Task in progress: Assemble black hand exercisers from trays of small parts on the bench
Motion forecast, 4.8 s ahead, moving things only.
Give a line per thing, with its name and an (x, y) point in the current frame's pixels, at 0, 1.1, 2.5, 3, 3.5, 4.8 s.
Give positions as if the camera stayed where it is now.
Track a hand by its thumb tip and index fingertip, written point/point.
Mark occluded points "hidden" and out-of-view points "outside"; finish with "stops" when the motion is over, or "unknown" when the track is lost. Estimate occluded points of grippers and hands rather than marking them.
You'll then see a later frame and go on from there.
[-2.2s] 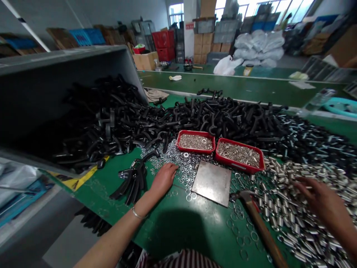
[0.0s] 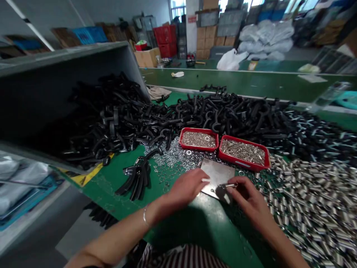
black exerciser handle with spring mount: hidden (217, 184) (216, 192) (187, 164) (212, 176) (219, 182)
silver coil spring: (230, 186) (239, 184) (232, 183) (182, 146) (208, 163) (214, 163)
left hand: (201, 176)/(204, 175) (224, 182)/(222, 173) (227, 194)/(225, 181) (191, 152)/(193, 155) (215, 165)/(216, 169) (222, 166)/(222, 172)
right hand: (229, 188)/(230, 182) (240, 185)/(242, 184) (232, 184)/(233, 183) (202, 195)/(202, 195) (228, 177)/(225, 176) (294, 160)/(291, 159)

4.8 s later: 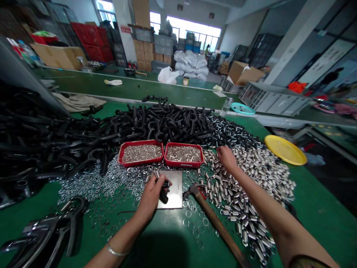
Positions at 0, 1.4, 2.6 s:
left hand: (165, 175)/(167, 180) (162, 175)/(161, 179) (159, 180)/(159, 184)
right hand: (217, 152)/(216, 152) (169, 181)/(168, 190) (163, 189)/(163, 198)

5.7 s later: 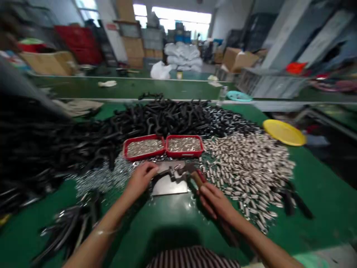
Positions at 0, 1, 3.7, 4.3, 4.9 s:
wooden-handled hammer: (205, 195) (187, 178) (192, 183) stops
black exerciser handle with spring mount: (180, 179) (161, 187) (169, 199) (172, 200) (169, 197)
black hooked exerciser handle: (158, 177) hidden hidden (155, 197) (156, 182)
silver coil spring: (172, 173) (159, 179) (163, 185) (163, 181) (162, 181)
left hand: (146, 176)/(146, 179) (164, 184)/(157, 165) unknown
right hand: (190, 189)/(189, 198) (185, 181)/(184, 181) (168, 176)/(169, 180) (166, 175)/(170, 180) (164, 181)/(167, 186)

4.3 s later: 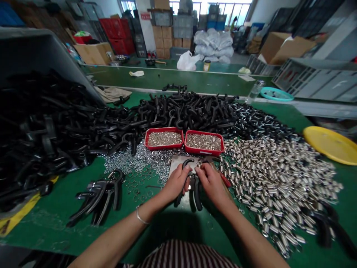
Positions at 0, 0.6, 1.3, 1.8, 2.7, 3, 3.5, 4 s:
black exerciser handle with spring mount: (197, 192) (195, 189) (183, 186) stops
black hooked exerciser handle: (182, 185) (184, 171) (178, 174) (178, 174) (183, 171) (183, 169) (184, 168) (189, 168)
left hand: (189, 166)/(192, 171) (189, 175)/(187, 171) (188, 144)/(185, 145) (195, 136)/(195, 138) (182, 165)/(184, 165) (184, 168)/(183, 171) (185, 170)/(184, 172) (187, 174)/(186, 175)
right hand: (197, 168)/(199, 174) (195, 173)/(196, 178) (205, 141)/(205, 143) (200, 137)/(200, 138) (197, 161)/(198, 164) (195, 162)/(196, 165) (193, 166)/(196, 165) (219, 178)/(218, 177)

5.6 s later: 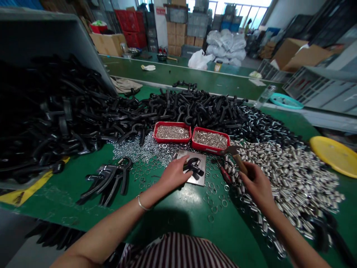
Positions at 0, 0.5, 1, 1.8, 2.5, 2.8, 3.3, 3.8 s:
wooden-handled hammer: (247, 175) (259, 188) stops
red-handled screwdriver: (225, 173) (225, 167) (212, 148) (202, 150) (207, 143) (205, 153) (205, 153) (201, 147)
black hooked exerciser handle: (187, 165) (183, 169) (182, 174) (184, 171) (185, 168) stops
left hand: (191, 170)/(190, 156) (183, 164)/(184, 158) (193, 155)/(198, 152) (188, 169)/(185, 160) stops
right hand: (240, 171)/(241, 163) (225, 172)/(228, 173) (210, 147)/(209, 147) (200, 149)/(201, 151) (203, 142)/(204, 144) (202, 153)/(205, 153) (201, 153)/(203, 153) (199, 142)/(197, 147)

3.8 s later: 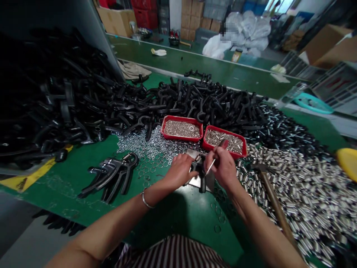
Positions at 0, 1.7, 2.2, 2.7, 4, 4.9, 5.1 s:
wooden-handled hammer: (274, 199) (274, 199) (274, 199) (274, 199) (274, 199) (239, 184) (225, 184)
red-handled screwdriver: (219, 153) hidden (229, 164) stops

